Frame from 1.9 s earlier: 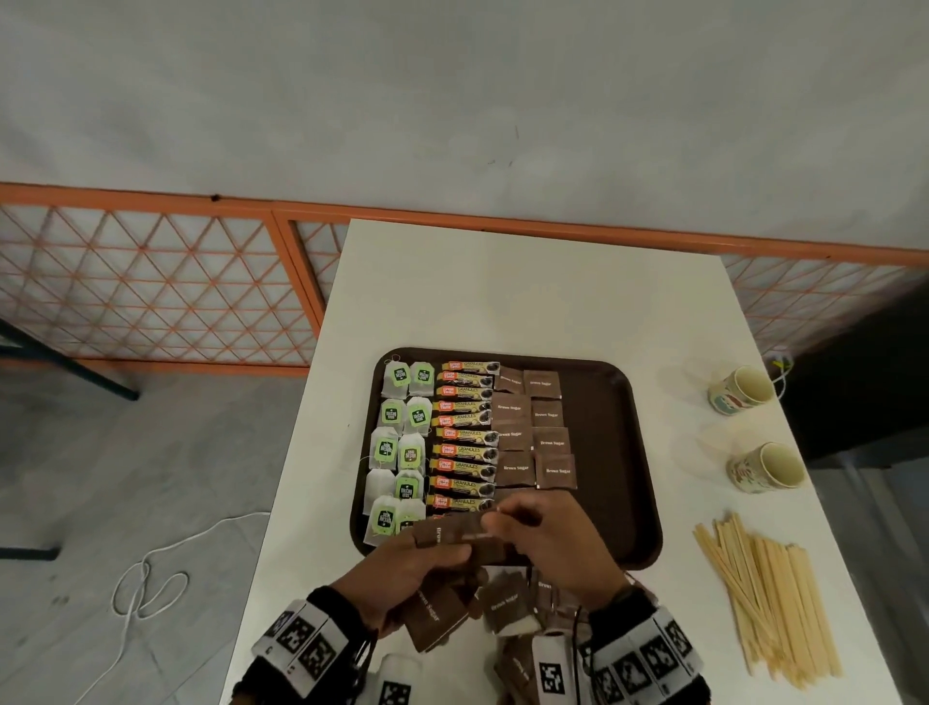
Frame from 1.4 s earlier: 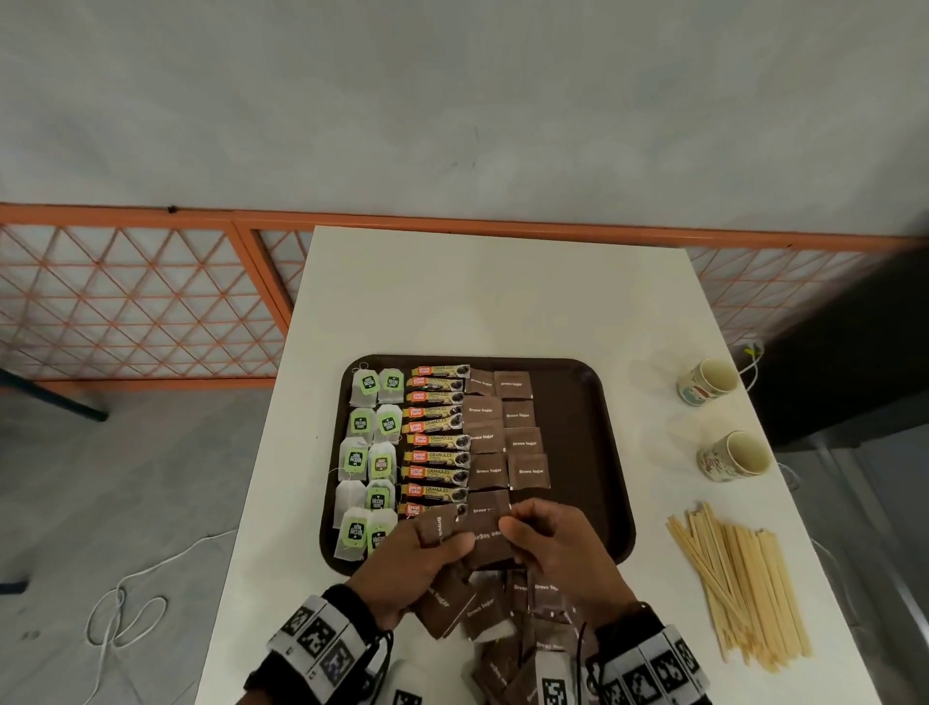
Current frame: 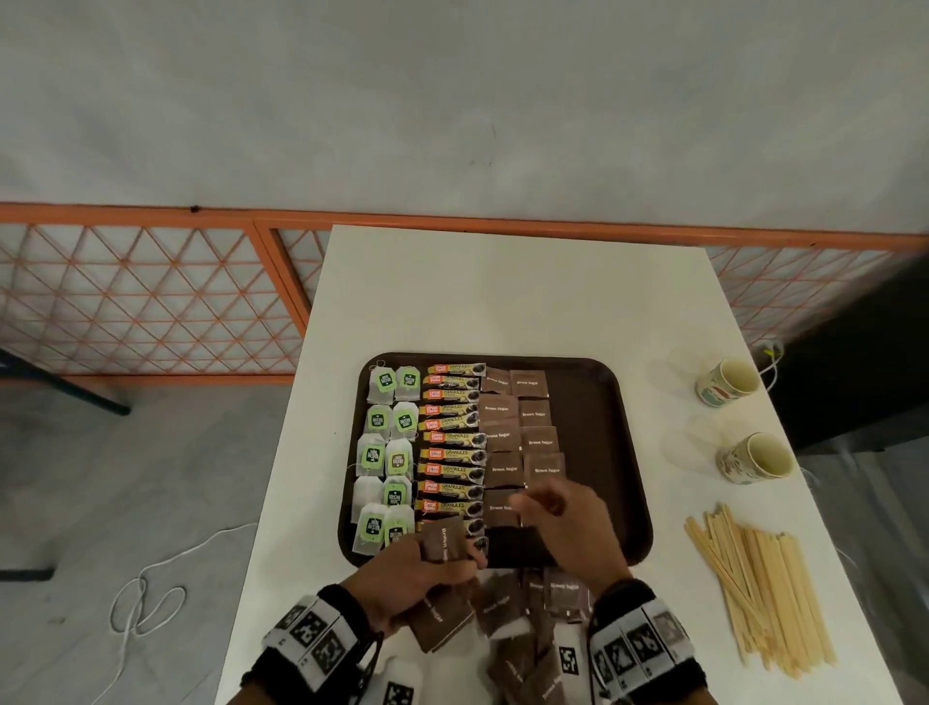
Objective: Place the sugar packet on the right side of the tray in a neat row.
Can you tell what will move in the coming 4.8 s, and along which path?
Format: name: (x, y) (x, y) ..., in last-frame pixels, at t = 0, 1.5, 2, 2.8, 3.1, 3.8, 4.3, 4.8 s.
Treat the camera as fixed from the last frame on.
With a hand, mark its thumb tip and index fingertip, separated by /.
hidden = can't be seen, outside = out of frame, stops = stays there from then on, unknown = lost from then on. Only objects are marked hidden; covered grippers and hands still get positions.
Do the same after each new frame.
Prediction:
stack of brown sugar packets: (441, 581) (408, 570) (439, 549) (419, 574) (425, 560) (437, 483) (398, 466) (431, 462)
brown sugar packet: hidden hidden (473, 543) (558, 529) (547, 535) stops
brown sugar packet: hidden hidden hidden hidden hidden (486, 481) (502, 381) (492, 380)
left hand: (475, 574)/(483, 563) (419, 516)/(430, 518) (455, 514)/(468, 508) (424, 546)/(451, 534) (425, 545)/(456, 520) (465, 482)/(468, 469) (400, 455)/(418, 438) (453, 438)/(457, 440)
right hand: (510, 501)/(517, 502) (515, 523)/(534, 528) (489, 543)/(486, 564) (573, 530)/(573, 537) (562, 537)/(574, 541) (495, 476)/(490, 481) (510, 379)/(518, 384) (456, 433)/(454, 436)

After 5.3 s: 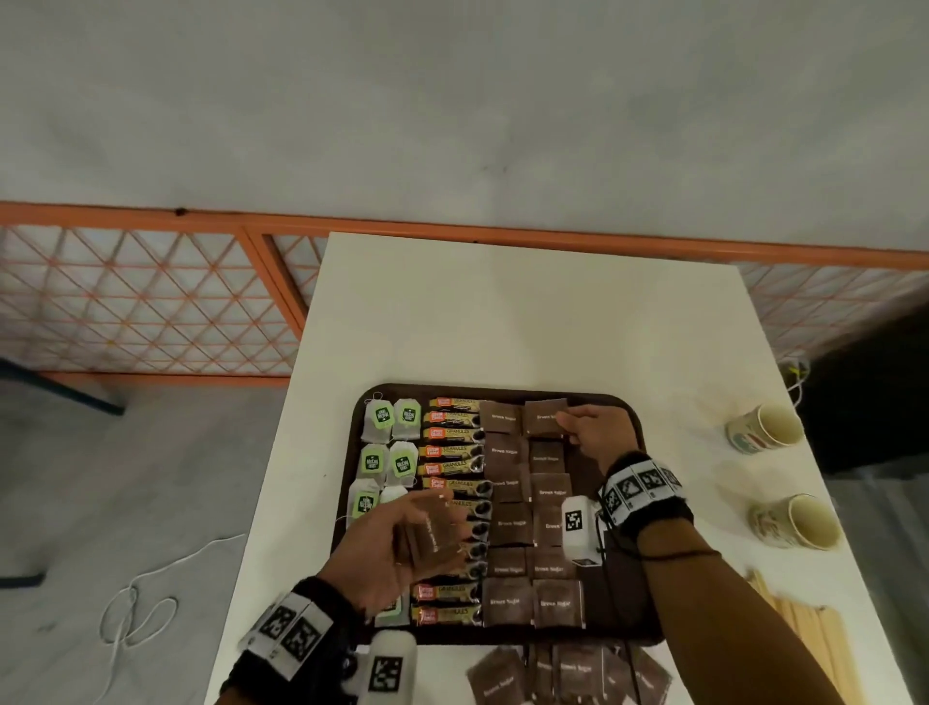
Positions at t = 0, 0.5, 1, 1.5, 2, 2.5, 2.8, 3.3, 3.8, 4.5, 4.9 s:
stack of brown sugar packets: (430, 535) (444, 536) (430, 508) hidden hidden hidden hidden hidden hidden hidden hidden
brown sugar packet: hidden (463, 535) (514, 480) (505, 451) stops
brown sugar packet: hidden hidden hidden (415, 525) (488, 503) (549, 454) stops
pile of brown sugar packets: (563, 677) (563, 677) (563, 677) (563, 677) (563, 677) (563, 677) (563, 677) outside (543, 685) stops
left hand: (427, 515)/(454, 494) (453, 531)/(465, 513) (444, 495)/(454, 497) (406, 542)/(432, 501) (476, 516)/(484, 513) (461, 567)/(451, 586) (467, 612)/(451, 631) outside/(497, 685) outside outside outside
right hand: (557, 417)/(561, 419) (486, 487)/(484, 477) (523, 482)/(518, 486) (513, 447)/(529, 451) (505, 503)/(497, 507) (559, 448)/(563, 450) (584, 480)/(588, 483) outside outside outside/(583, 694) outside

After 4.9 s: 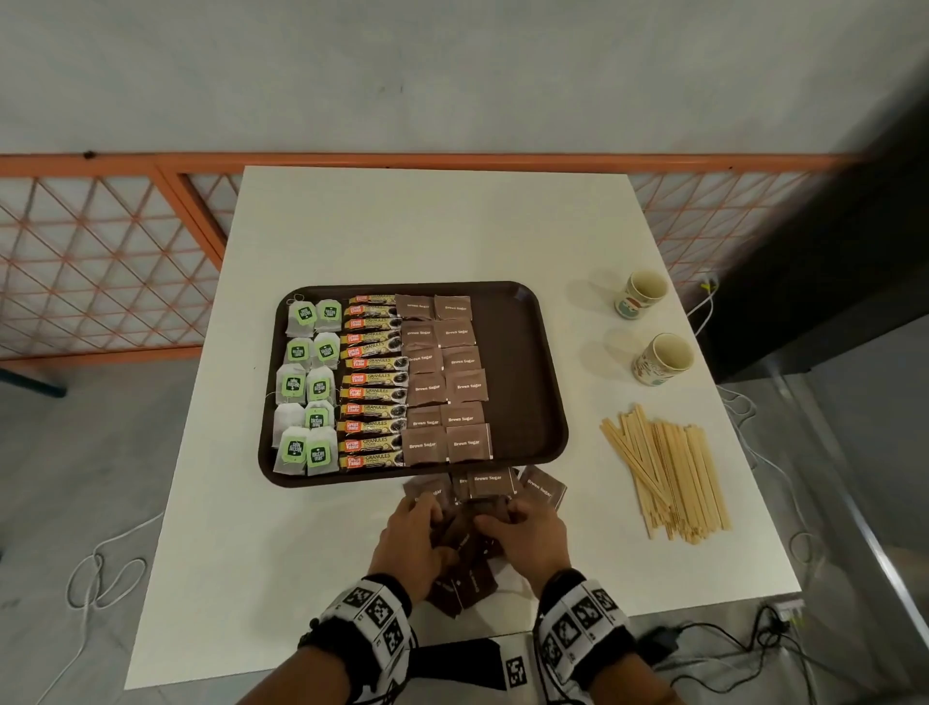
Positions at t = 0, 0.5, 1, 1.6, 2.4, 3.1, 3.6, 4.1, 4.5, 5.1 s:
stack of brown sugar packets: hidden (556, 522) (464, 527) (434, 509) (396, 466) (391, 417) (376, 406) (370, 403) (354, 413) (363, 415)
brown sugar packet: hidden hidden hidden hidden hidden hidden hidden (396, 391) (437, 366) (415, 355)
left hand: (451, 550)/(443, 527) (420, 531)/(414, 521) (441, 520)/(449, 506) (437, 524)/(452, 483) (385, 466)/(402, 435) (380, 406)/(399, 399) (377, 398)/(389, 392) (376, 378)/(389, 378) (359, 394)/(370, 397) (353, 395)/(379, 395)
right hand: (477, 519)/(492, 529) (559, 527)/(569, 514) (480, 522)/(478, 499) (446, 494)/(449, 491) (436, 461)/(428, 454) (428, 388)/(428, 391) (410, 385)/(407, 380) (417, 351)/(420, 361) (451, 364)/(446, 367) (374, 373)/(381, 376)

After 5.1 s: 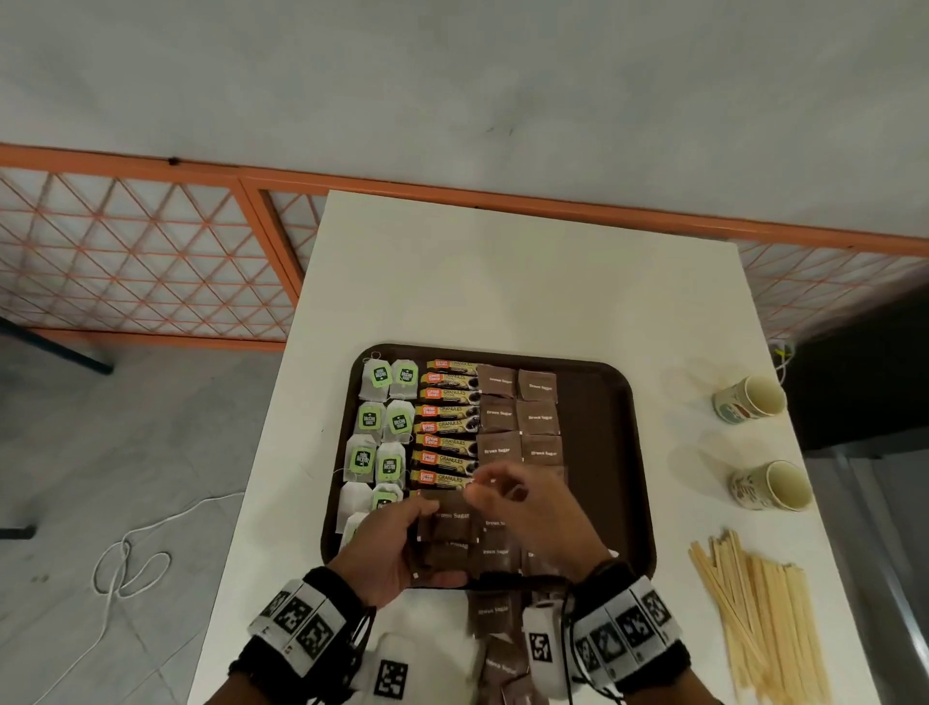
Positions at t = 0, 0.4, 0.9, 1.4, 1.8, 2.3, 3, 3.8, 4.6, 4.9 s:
stack of brown sugar packets: (446, 531) (466, 571) (456, 526) (454, 558) (454, 594) (455, 559) (458, 568) (448, 577) (461, 555) hidden
brown sugar packet: (453, 515) (542, 474) (543, 444) stops
brown sugar packet: hidden hidden (468, 518) (490, 530) (485, 573) (490, 527) (507, 492) stops
brown sugar packet: hidden hidden hidden hidden hidden hidden (472, 544) (547, 487) stops
left hand: (437, 506)/(463, 506) (465, 573)/(486, 551) (460, 526)/(461, 511) (463, 560)/(474, 537) (483, 579)/(483, 576) (467, 539)/(466, 537) (456, 578)/(485, 551) (448, 562)/(464, 558) (456, 536)/(472, 527) (475, 587)/(469, 576)
right hand: (467, 492)/(469, 487) (554, 473)/(548, 466) (551, 447)/(554, 446) (509, 531)/(497, 539) (478, 586)/(483, 593) (516, 519)/(510, 523) (499, 527)/(495, 526) (531, 497)/(535, 483) (476, 540)/(473, 538) (488, 588)/(490, 579)

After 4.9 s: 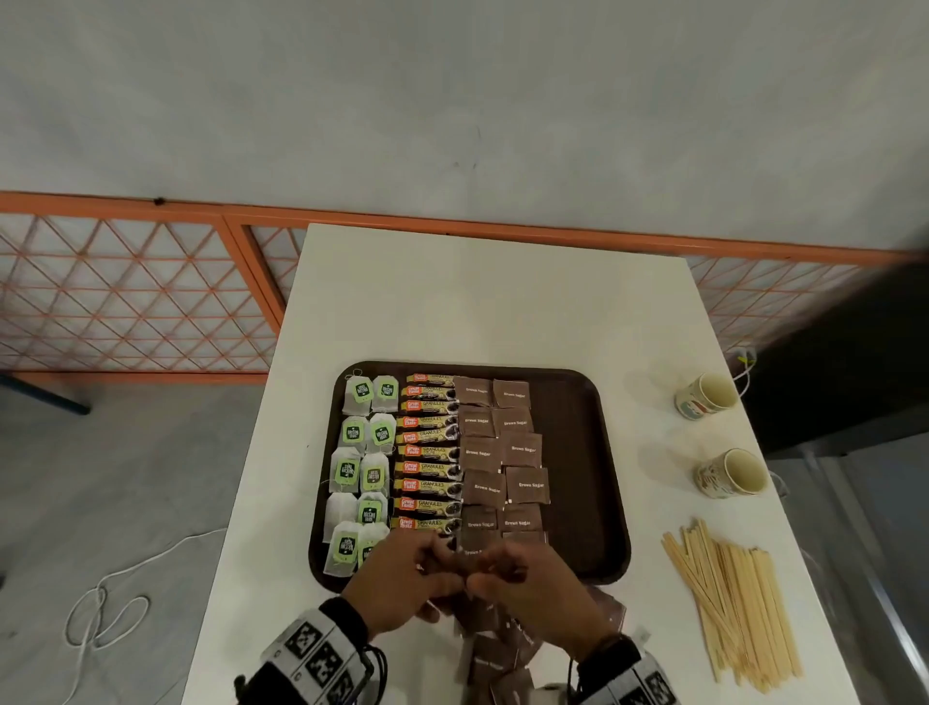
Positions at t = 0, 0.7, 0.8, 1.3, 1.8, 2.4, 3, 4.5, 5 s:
pile of brown sugar packets: (501, 651) (501, 651) (501, 651) (501, 651) (509, 650) (507, 655) (506, 672) (484, 652) (484, 652)
brown sugar packet: (459, 571) (472, 560) (475, 569) (482, 504) stops
brown sugar packet: hidden hidden hidden hidden hidden hidden hidden (438, 537) (509, 429)
brown sugar packet: hidden hidden hidden hidden hidden hidden hidden (410, 507) (384, 527)
left hand: (458, 579)/(452, 570) (454, 570)/(450, 560) (445, 567)/(440, 560) (408, 598)/(400, 606) (499, 657)/(493, 629) (509, 658)/(492, 587) (498, 675)/(484, 579) (417, 521)/(419, 514) (377, 533)/(387, 522)
right hand: (470, 579)/(472, 572) (483, 570)/(480, 575) (493, 567)/(488, 573) (527, 512)/(533, 522) (582, 620)/(584, 604) (533, 626)/(556, 580) (520, 654)/(535, 588) (465, 538)/(457, 532) (527, 426)/(520, 427)

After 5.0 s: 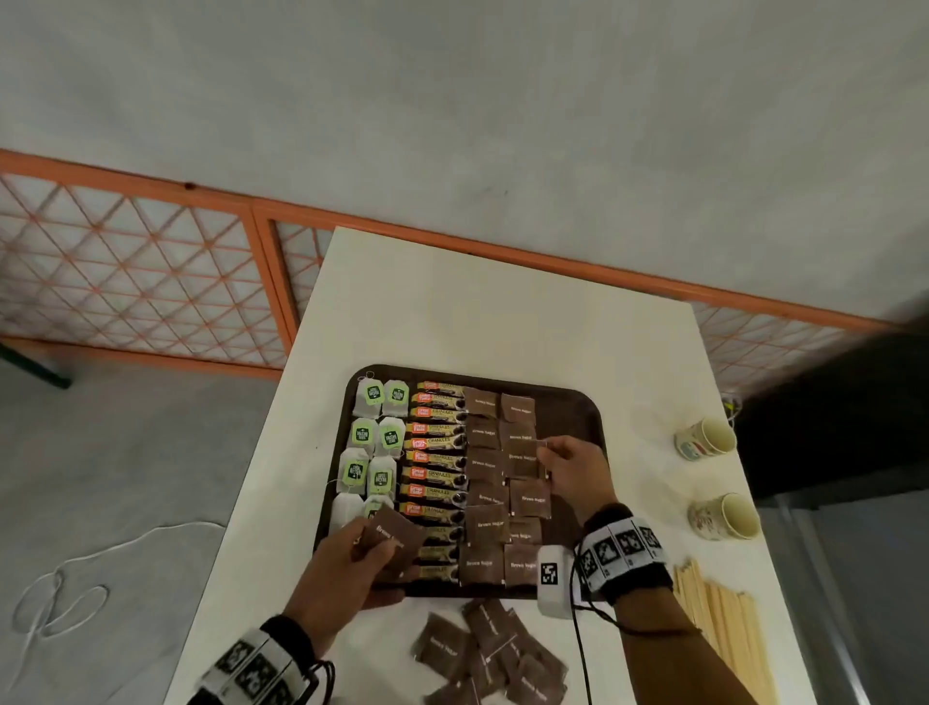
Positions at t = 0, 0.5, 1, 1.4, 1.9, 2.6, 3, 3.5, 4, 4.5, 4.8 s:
pile of brown sugar packets: (491, 657) (491, 657) (491, 657) (491, 657) outside outside stops
brown sugar packet: (523, 452) (524, 529) stops
brown sugar packet: (392, 538) (419, 529) (465, 542) (491, 557) (494, 560) (494, 560) (494, 560) (494, 560) (494, 560) (494, 560) hidden
stack of brown sugar packets: hidden hidden hidden hidden hidden (527, 647) (509, 647) (525, 631) (521, 684) (511, 606) (448, 563)
left hand: (387, 543)/(397, 533) (413, 534)/(423, 526) (446, 551)/(455, 554) (420, 612)/(409, 626) (450, 667)/(464, 621) (444, 656)/(467, 597) (443, 646)/(449, 613) (443, 666)/(441, 605) (431, 671)/(426, 614) (446, 612)/(457, 618) (415, 518)/(472, 546)
right hand: (538, 451)/(532, 451) (540, 524)/(545, 526) (465, 562)/(460, 564) (502, 563)/(508, 575) (483, 642)/(508, 616) (531, 655)/(540, 647) (496, 668)/(516, 645) (510, 661)/(531, 651) (519, 703)/(518, 676) (491, 643)/(493, 617) (427, 609)/(452, 562)

